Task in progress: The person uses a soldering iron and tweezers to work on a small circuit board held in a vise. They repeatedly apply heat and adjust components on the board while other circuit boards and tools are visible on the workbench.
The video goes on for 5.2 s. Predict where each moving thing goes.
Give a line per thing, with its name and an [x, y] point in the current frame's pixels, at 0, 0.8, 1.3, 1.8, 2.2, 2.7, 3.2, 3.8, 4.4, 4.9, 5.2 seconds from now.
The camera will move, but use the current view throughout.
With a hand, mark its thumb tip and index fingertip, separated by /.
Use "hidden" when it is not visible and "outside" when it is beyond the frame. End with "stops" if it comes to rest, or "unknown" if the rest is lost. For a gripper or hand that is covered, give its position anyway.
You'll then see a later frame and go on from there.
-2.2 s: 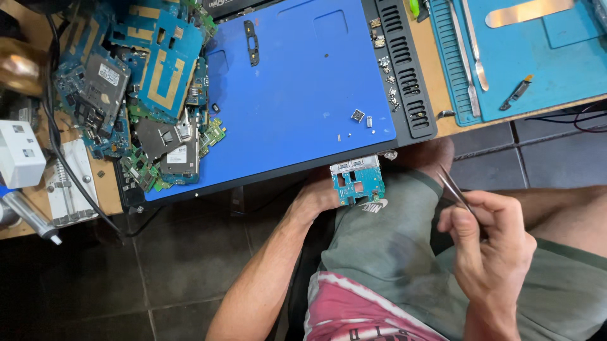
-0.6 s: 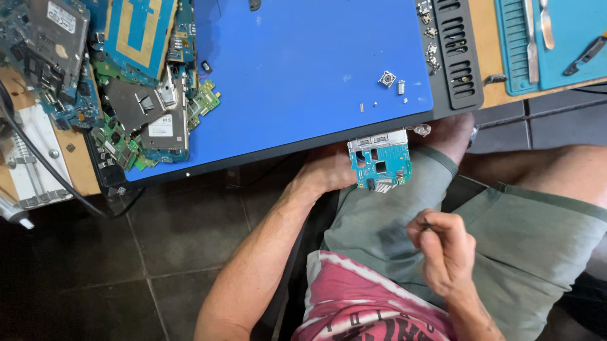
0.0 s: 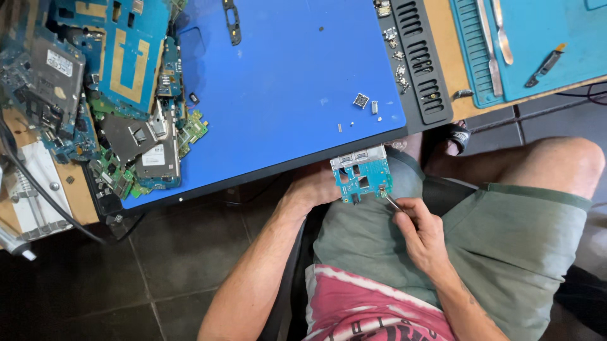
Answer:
metal tweezers: [394, 204] [421, 209] [408, 208] [402, 204] stops
left hand: [370, 177]/[375, 183] [372, 190]/[373, 191] [371, 187]/[365, 196] [369, 187]/[363, 195] [374, 184]/[378, 187] [369, 188]/[363, 194] [372, 185]/[373, 184] [374, 181]/[380, 179] [371, 181]/[375, 187] [372, 183]/[371, 186] [373, 183]/[379, 184]
right hand: [402, 218]/[396, 211] [434, 219]/[436, 220] [420, 216]/[419, 218] [413, 214]/[413, 217] stops

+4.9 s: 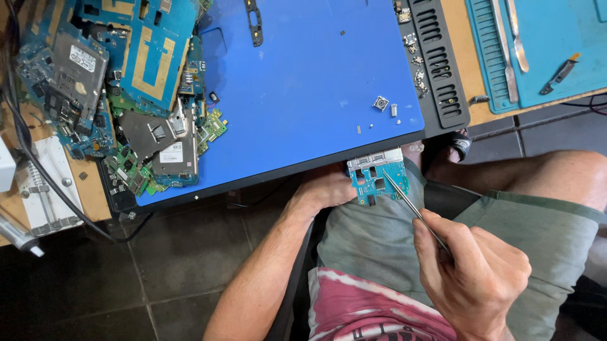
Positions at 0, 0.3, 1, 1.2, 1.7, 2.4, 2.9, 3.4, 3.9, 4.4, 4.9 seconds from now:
metal tweezers: [415, 210] [416, 210] [415, 211] [414, 212] [412, 212] [412, 212] [413, 212] [414, 213] [490, 224] [437, 187] [438, 185]
left hand: [380, 189]/[376, 192] [380, 190]/[384, 190] [378, 189]/[377, 198] [381, 189]/[379, 193] [380, 189]/[381, 190] [379, 190]/[376, 194] [379, 190]/[377, 192] [381, 190]/[377, 190] [379, 191]/[385, 188] [379, 188]/[371, 201] [386, 195]/[372, 204]
right hand: [425, 222]/[426, 224] [425, 222]/[426, 223] [423, 222]/[425, 225] [421, 223]/[425, 225] [420, 223]/[423, 228] [420, 222]/[422, 228] [423, 223]/[424, 226] [424, 224]/[424, 227] [474, 233]/[482, 233] [427, 200]/[424, 201] [425, 198]/[424, 202]

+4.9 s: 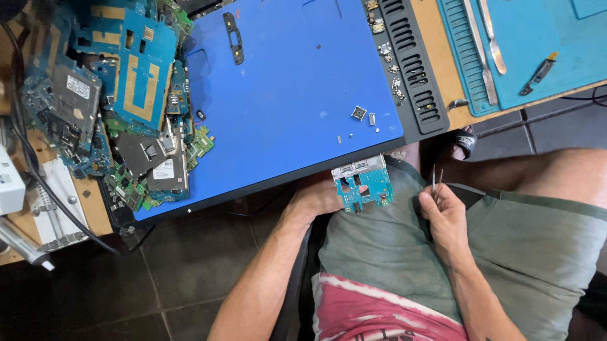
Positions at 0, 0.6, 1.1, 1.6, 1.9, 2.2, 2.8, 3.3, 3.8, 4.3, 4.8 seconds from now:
metal tweezers: [436, 184] [434, 182] [436, 178] [433, 177] [431, 177] [422, 179] [422, 179] [422, 178] [494, 185] [427, 185] [409, 177]
left hand: [381, 197]/[369, 205] [377, 189]/[358, 204] [364, 194]/[356, 201] [368, 193]/[359, 200] [368, 198]/[361, 199] [368, 199]/[363, 201] [372, 195]/[358, 198] [370, 192]/[359, 206] [375, 199]/[382, 196] [376, 201]/[386, 198] [378, 200]/[387, 197]
right hand: [423, 197]/[423, 201] [422, 197]/[421, 200] [441, 190]/[420, 199] [437, 189]/[419, 197] [440, 188]/[418, 196] [428, 193]/[414, 198] [425, 194]/[415, 199] [425, 195]/[415, 198] [507, 194]/[492, 168] [445, 176]/[439, 174] [423, 172]/[424, 172]

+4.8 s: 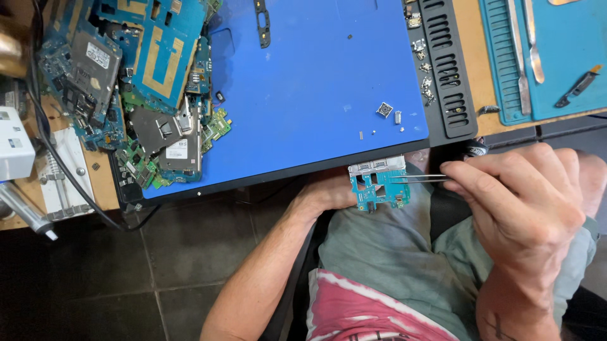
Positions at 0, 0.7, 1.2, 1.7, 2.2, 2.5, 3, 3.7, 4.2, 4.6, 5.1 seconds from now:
metal tweezers: [432, 178] [424, 174] [446, 127] [464, 132] [435, 172] [431, 171] [429, 172] [454, 134] [467, 137] [486, 144] [508, 159]
left hand: [389, 200]/[398, 198] [387, 194]/[399, 183] [383, 191]/[391, 193] [387, 193]/[398, 186] [385, 195]/[394, 187] [383, 193]/[389, 185] [383, 195]/[387, 194] [382, 191]/[389, 192] [386, 193]/[397, 188] [385, 195]/[389, 201] [376, 194]/[386, 186]
right hand: [448, 174]/[447, 174] [442, 169]/[441, 170] [462, 130]/[467, 126] [483, 129]/[479, 122] [455, 167]/[451, 168] [450, 166]/[446, 169] [449, 164]/[444, 171] [479, 129]/[477, 137] [488, 133]/[488, 133] [508, 148]/[514, 136] [530, 167]/[522, 156]

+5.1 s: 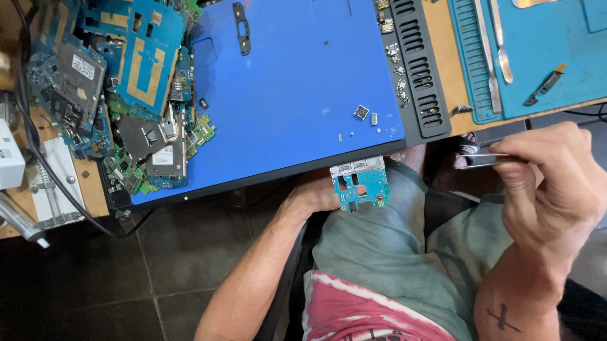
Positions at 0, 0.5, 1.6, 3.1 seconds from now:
metal tweezers: [484, 159] [446, 180] [438, 195] [550, 202]
left hand: [366, 196]/[377, 188] [375, 200]/[381, 202] [361, 197]/[354, 200] [364, 194]/[376, 201]
right hand: [504, 167]/[498, 156] [465, 183]/[458, 175] [452, 196]/[458, 188] [537, 223]/[543, 203]

